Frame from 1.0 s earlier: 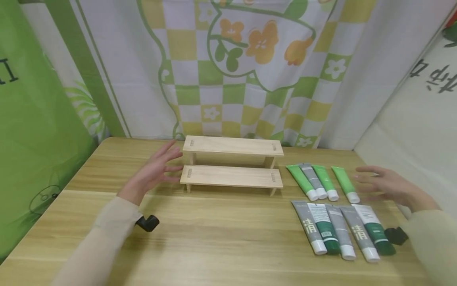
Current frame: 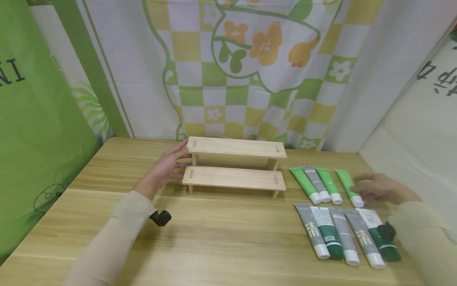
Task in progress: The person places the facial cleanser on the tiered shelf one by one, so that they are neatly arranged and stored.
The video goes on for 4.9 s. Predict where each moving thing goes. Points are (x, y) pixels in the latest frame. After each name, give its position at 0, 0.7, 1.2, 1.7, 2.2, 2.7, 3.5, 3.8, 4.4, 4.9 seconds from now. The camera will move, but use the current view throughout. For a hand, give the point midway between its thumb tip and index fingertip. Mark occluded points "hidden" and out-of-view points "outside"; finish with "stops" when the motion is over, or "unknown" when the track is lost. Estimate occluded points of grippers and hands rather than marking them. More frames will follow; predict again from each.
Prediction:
light green cleanser tube: (349, 187) (348, 187) (347, 186) (341, 176) (328, 164) (314, 151) (283, 139) (271, 136) (249, 129) (229, 123)
right hand: (356, 183) (352, 185) (351, 184) (343, 173) (331, 163) (317, 150) (287, 138) (276, 135) (254, 129) (232, 123)

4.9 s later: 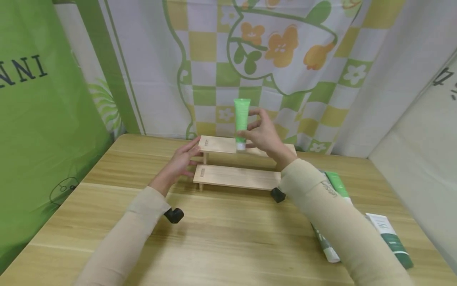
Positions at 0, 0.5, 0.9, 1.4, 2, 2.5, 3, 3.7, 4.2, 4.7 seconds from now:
light green cleanser tube: (241, 123) (223, 121) (216, 119) (212, 121) stops
right hand: (245, 124) (228, 122) (220, 121) (216, 122) (214, 123) (216, 127) (235, 134) (288, 153) (323, 165) (343, 174)

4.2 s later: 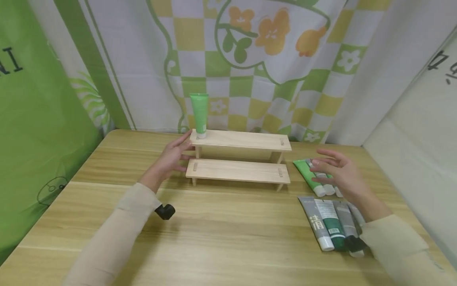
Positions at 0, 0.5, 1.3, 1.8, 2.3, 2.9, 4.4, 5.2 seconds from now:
light green cleanser tube: (332, 178) (332, 178) (332, 178) (332, 178) (334, 177) (333, 177) (320, 152) (280, 129)
right hand: (316, 156) (337, 165) (344, 169) (339, 171) (336, 171) (336, 172) (322, 145) (283, 125)

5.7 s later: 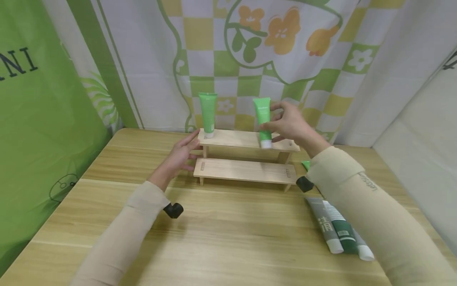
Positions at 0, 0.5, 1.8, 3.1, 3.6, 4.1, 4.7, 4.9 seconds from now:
light green cleanser tube: (264, 122) (243, 117) (228, 116) stops
right hand: (268, 118) (248, 114) (233, 115) (259, 133) (295, 141) (325, 152) (342, 162) (342, 166)

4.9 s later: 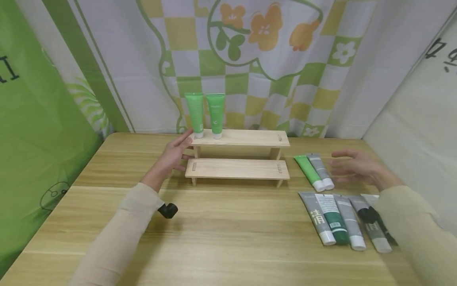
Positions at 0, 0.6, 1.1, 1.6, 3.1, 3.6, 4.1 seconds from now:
small gray cleanser tube: (321, 171) (321, 171) (319, 170) (320, 171) (297, 130) (269, 123) (248, 114)
right hand: (332, 159) (322, 165) (321, 165) (322, 165) (301, 126) (274, 118) (255, 112)

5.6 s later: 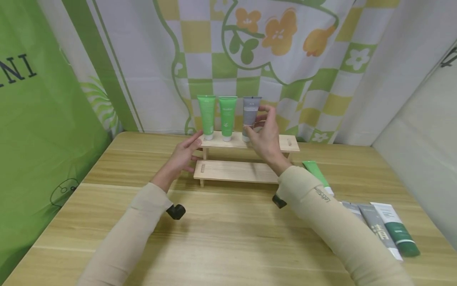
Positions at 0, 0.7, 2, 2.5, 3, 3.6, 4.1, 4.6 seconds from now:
light green cleanser tube: (317, 176) (317, 176) (317, 176) (317, 176) (324, 179) (323, 178) (326, 159) (312, 133)
right hand: (254, 118) (271, 126) (331, 166) (329, 172) (322, 175) (321, 174) (321, 156) (308, 131)

